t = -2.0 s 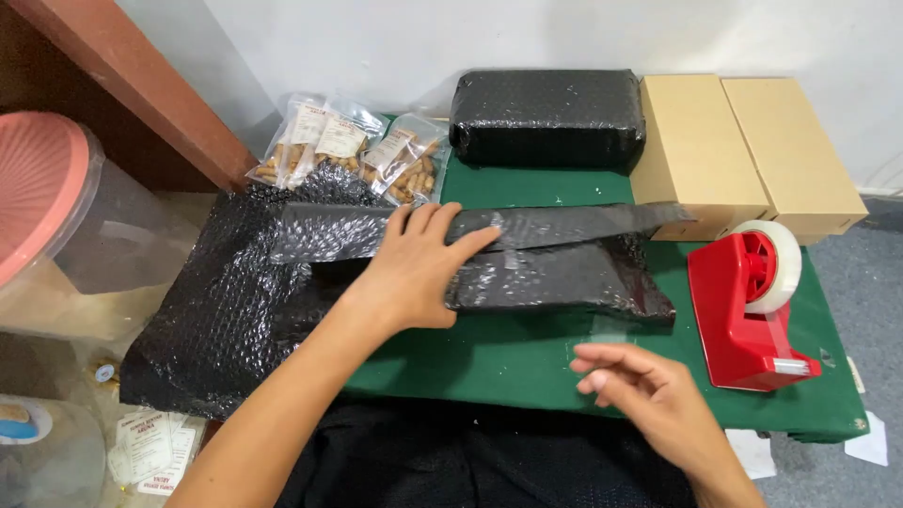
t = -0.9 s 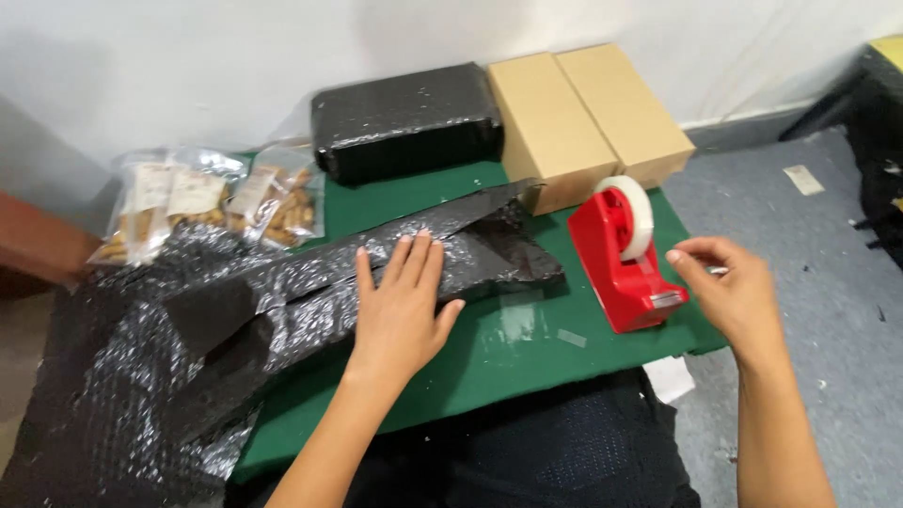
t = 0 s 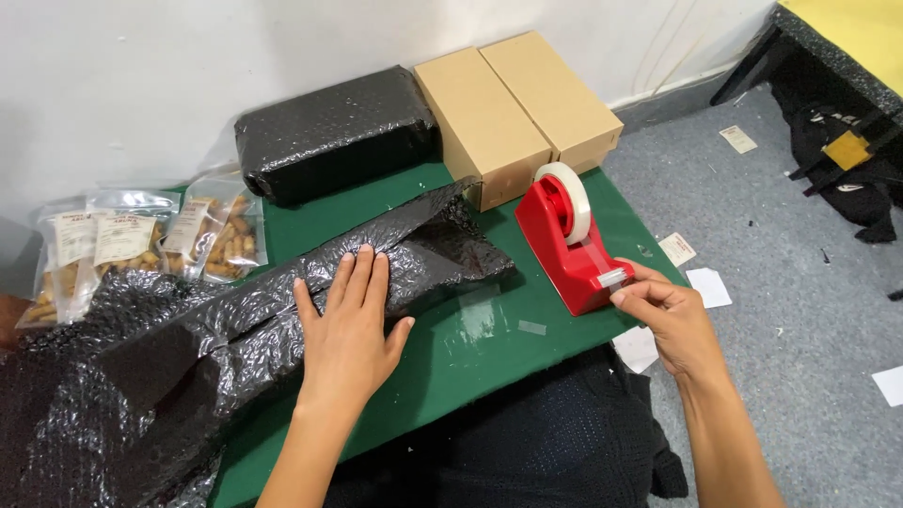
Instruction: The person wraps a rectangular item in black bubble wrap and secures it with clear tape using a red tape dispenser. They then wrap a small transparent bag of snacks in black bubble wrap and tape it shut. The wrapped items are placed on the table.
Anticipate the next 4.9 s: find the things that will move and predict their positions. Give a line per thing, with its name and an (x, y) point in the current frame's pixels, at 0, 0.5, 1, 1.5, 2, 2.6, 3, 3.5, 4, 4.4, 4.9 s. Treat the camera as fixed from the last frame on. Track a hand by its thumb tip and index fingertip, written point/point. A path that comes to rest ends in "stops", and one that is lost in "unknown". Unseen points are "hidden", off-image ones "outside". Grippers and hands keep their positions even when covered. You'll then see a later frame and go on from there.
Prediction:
left hand: (407, 324)/(381, 261) (390, 289)/(373, 241) (340, 256)/(361, 246) (349, 269)/(364, 264) (349, 265)/(364, 252) (380, 251)/(379, 253) (375, 251)/(378, 257) (370, 250)/(374, 257) (371, 248)/(374, 256) (376, 266)/(378, 252) (367, 269)/(377, 258)
right hand: (612, 300)/(615, 294) (642, 293)/(647, 288) (418, 276)/(429, 221) (386, 253)/(384, 245) (385, 252)/(379, 250) (392, 249)/(400, 231) (390, 255)/(401, 240) (398, 263)/(393, 248) (394, 258)/(391, 245) (393, 256)/(386, 254) (391, 264)/(388, 261)

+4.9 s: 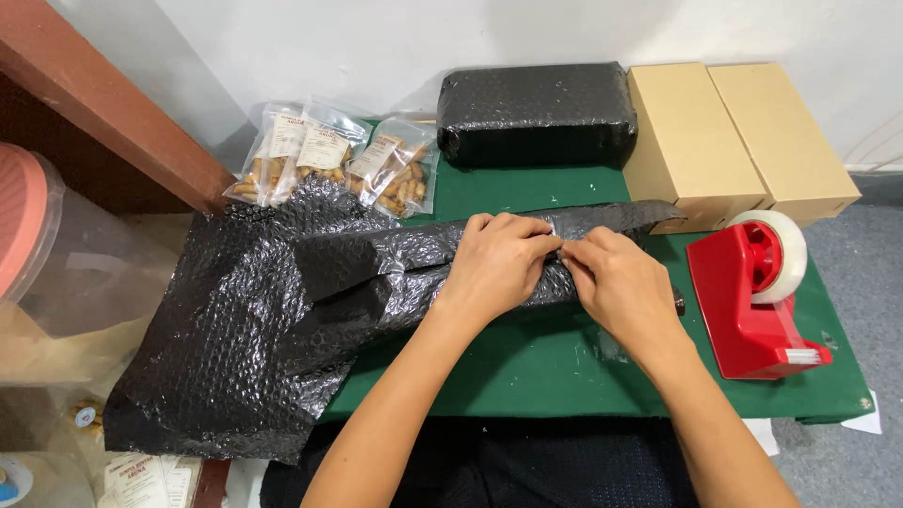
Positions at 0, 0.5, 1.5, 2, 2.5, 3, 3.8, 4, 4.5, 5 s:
box wrapped in black bubble wrap: (477, 270) (480, 269) (492, 277) (513, 305) (525, 295) (542, 255) stops
left hand: (539, 255)/(551, 248) (509, 259)/(549, 228) (453, 250)/(438, 228) (486, 309)/(453, 321) (513, 316)/(461, 273) (525, 249)/(482, 221) (478, 327)/(459, 277) (482, 368)/(464, 307) (526, 350)/(504, 278) (516, 359)/(481, 289)
right hand: (569, 259)/(563, 254) (597, 266)/(568, 239) (560, 346)/(554, 320) (574, 313)/(579, 269) (569, 290)/(572, 256) (577, 238)/(587, 210) (611, 314)/(606, 284) (621, 345)/(619, 304) (568, 338)/(590, 284) (569, 350)/(610, 279)

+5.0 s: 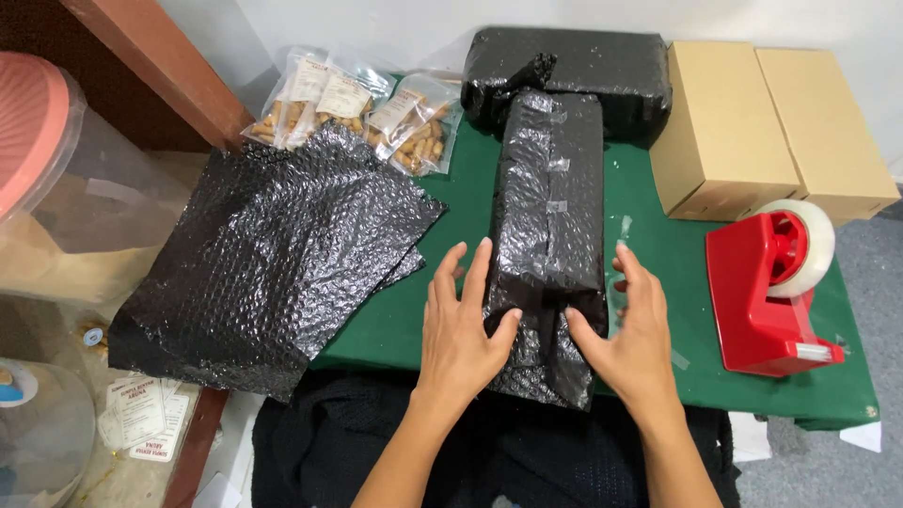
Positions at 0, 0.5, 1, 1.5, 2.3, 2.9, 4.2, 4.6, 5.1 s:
left hand: (514, 317)/(487, 242) (541, 344)/(549, 317) (484, 327)/(467, 291) (491, 327)/(475, 299) (512, 323)/(526, 313) (524, 323)/(533, 310) (517, 317)/(539, 302) (525, 323)/(537, 321) (529, 321)/(540, 317)
right hand: (569, 316)/(620, 248) (563, 317)/(612, 256) (521, 333)/(513, 305) (518, 336)/(509, 308) (586, 332)/(620, 328) (571, 327)/(592, 318) (561, 323)/(548, 320) (564, 322)/(548, 318) (563, 331)/(547, 330)

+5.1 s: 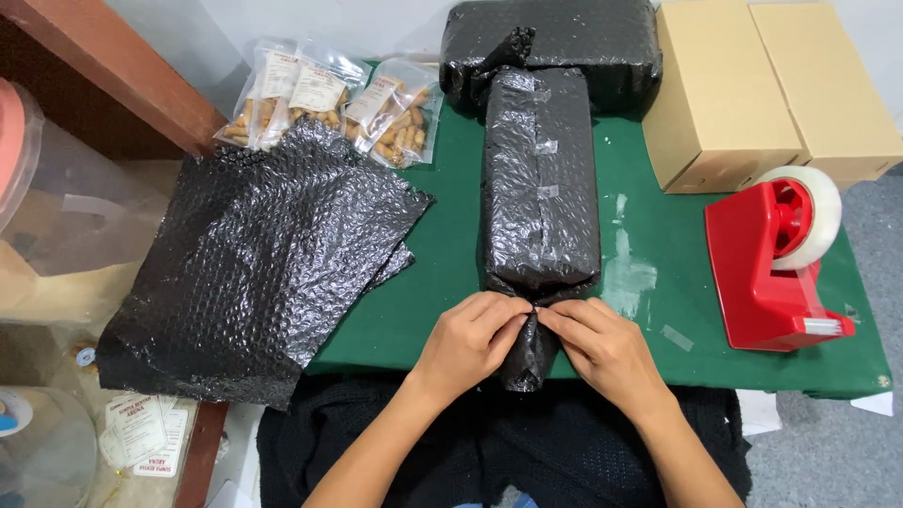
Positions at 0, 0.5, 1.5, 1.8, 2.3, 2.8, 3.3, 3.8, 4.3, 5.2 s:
left hand: (522, 315)/(532, 310) (516, 317)/(526, 310) (499, 316)/(528, 306) (500, 323)/(528, 313) (523, 331)/(529, 316) (530, 306)/(527, 300) (528, 282)/(526, 275) (524, 277)/(533, 272) (519, 289)/(533, 294) (510, 284)/(538, 273)
right hand: (558, 321)/(542, 321) (560, 319)/(539, 315) (564, 340)/(541, 304) (554, 333)/(542, 318) (566, 317)/(545, 317) (552, 301)/(555, 303) (549, 284)/(559, 281) (558, 270)/(558, 260) (545, 274)/(546, 261) (874, 273)/(875, 261)

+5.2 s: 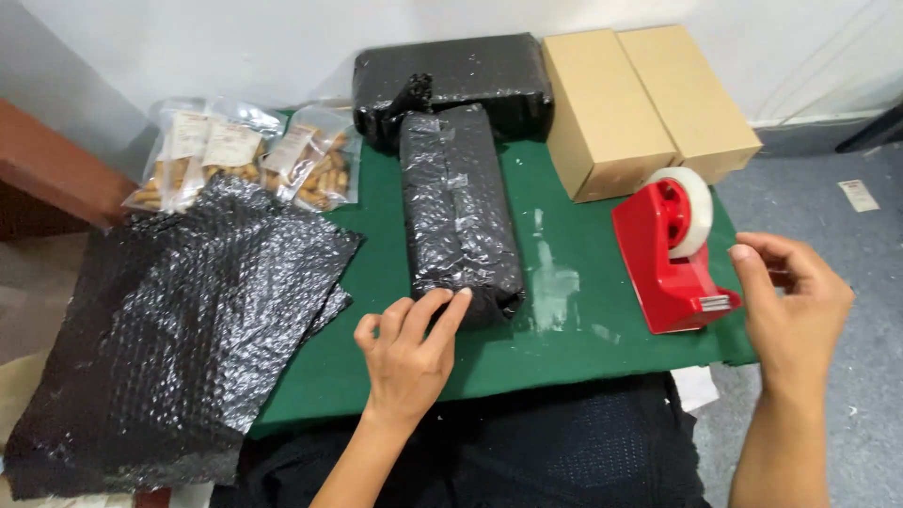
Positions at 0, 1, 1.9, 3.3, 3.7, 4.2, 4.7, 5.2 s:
box wrapped in black bubble wrap: (459, 216) (460, 213) (457, 215) (468, 266) stops
left hand: (442, 310)/(466, 295) (439, 302)/(464, 292) (442, 307)/(464, 291) (386, 314)/(364, 283) (387, 318)/(367, 288) stops
right hand: (743, 250)/(742, 240) (717, 325)/(720, 319) (588, 293)/(584, 257) (546, 226)/(546, 196) (388, 275)/(380, 280) (364, 272)/(357, 269) (376, 272)/(380, 285) (387, 275)/(393, 272)

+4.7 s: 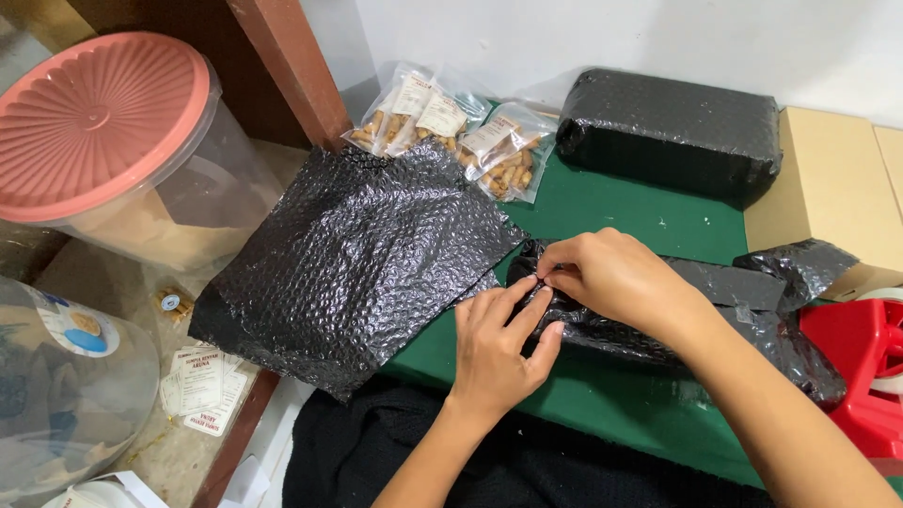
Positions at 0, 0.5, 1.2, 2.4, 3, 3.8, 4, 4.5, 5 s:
box wrapped in black bubble wrap: (655, 310) (653, 310) (669, 313) (684, 318) (686, 318) (679, 318) (679, 316) (699, 328) (660, 311)
left hand: (559, 323)/(549, 292) (563, 324)/(544, 289) (561, 298)/(556, 286) (576, 297)/(576, 303) (584, 303)/(580, 301) (594, 323)/(576, 292) (596, 324)/(573, 285) (584, 267)/(571, 230) (559, 389)/(553, 332)
right hand: (555, 277)/(553, 289) (562, 283)/(565, 282) (570, 264)/(561, 263) (593, 291)/(580, 286) (589, 293)/(585, 293) (646, 293)/(635, 300) (722, 302)/(701, 276) (740, 420)/(762, 388) (744, 370)/(794, 332)

